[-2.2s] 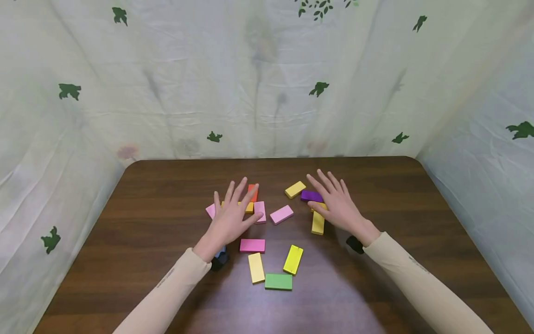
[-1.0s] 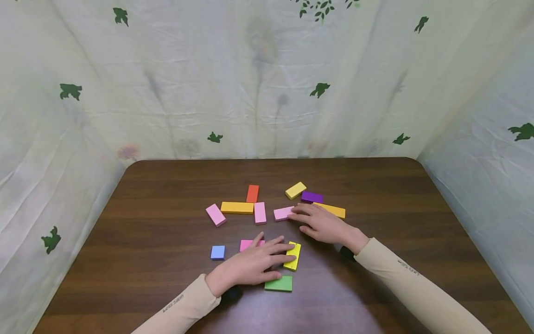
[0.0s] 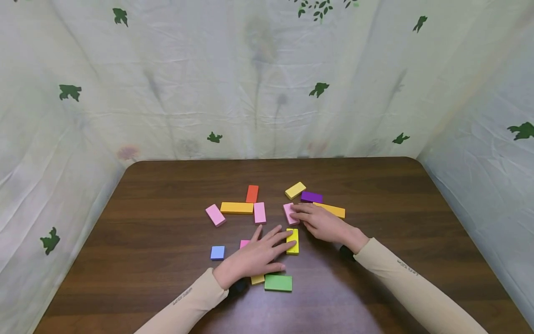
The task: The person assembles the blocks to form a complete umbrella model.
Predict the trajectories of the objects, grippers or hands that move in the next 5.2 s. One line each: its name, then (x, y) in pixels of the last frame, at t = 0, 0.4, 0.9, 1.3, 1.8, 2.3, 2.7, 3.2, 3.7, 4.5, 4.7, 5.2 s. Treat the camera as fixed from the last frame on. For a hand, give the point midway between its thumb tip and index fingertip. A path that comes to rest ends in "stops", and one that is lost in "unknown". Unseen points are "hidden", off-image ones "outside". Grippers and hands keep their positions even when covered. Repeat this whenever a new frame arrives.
green block: (279, 283) (279, 283) (279, 283) (279, 283) (279, 283) (291, 272) (295, 270) (294, 270) (290, 266) (293, 262) stops
right hand: (288, 220) (288, 222) (290, 223) (291, 227) (292, 231) (293, 230) (293, 230) (292, 231) (292, 231) (293, 227) stops

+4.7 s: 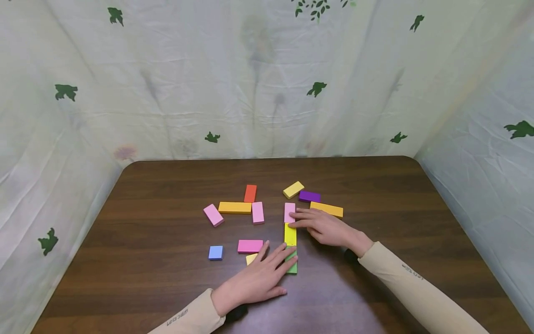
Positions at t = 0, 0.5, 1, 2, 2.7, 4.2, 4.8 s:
pale yellow block: (293, 189) (293, 189) (293, 189) (293, 189) (293, 189) (314, 175) (316, 174)
purple block: (310, 197) (310, 197) (310, 197) (310, 197) (306, 197) (322, 189) (324, 188)
right hand: (291, 226) (291, 225) (293, 223) (292, 222) (298, 204) (312, 185) (311, 195)

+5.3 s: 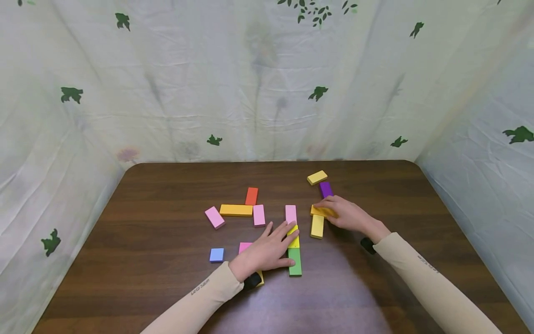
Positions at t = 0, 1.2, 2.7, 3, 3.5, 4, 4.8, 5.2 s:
long orange block: (327, 212) (313, 203) (305, 202) stops
red block: (252, 196) (252, 196) (252, 196) (252, 196) (252, 196) (251, 194) (237, 185) (234, 184)
right hand: (312, 213) (300, 202) (292, 201) stops

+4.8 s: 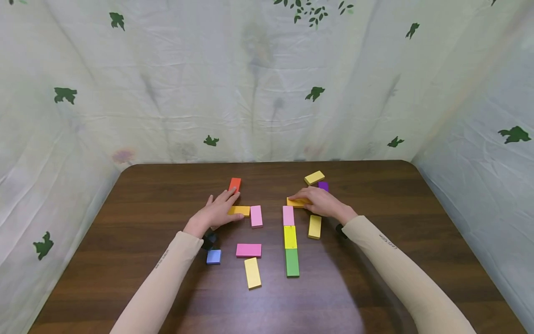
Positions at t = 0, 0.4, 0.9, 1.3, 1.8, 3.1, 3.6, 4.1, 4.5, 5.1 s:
long orange block: (235, 211) (235, 211) (234, 211) (235, 212) (237, 209) (268, 198) (273, 201) stops

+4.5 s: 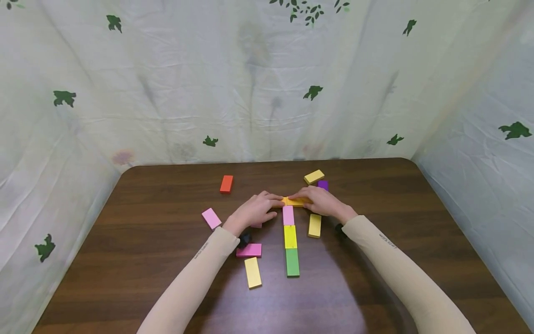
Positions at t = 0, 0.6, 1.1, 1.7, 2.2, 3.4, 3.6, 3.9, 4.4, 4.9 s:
left hand: (273, 209) (278, 213) (283, 220) stops
right hand: (288, 201) (288, 201) (289, 201) (300, 196) (313, 192) (314, 194) (314, 194) (314, 192) (312, 184) (306, 182)

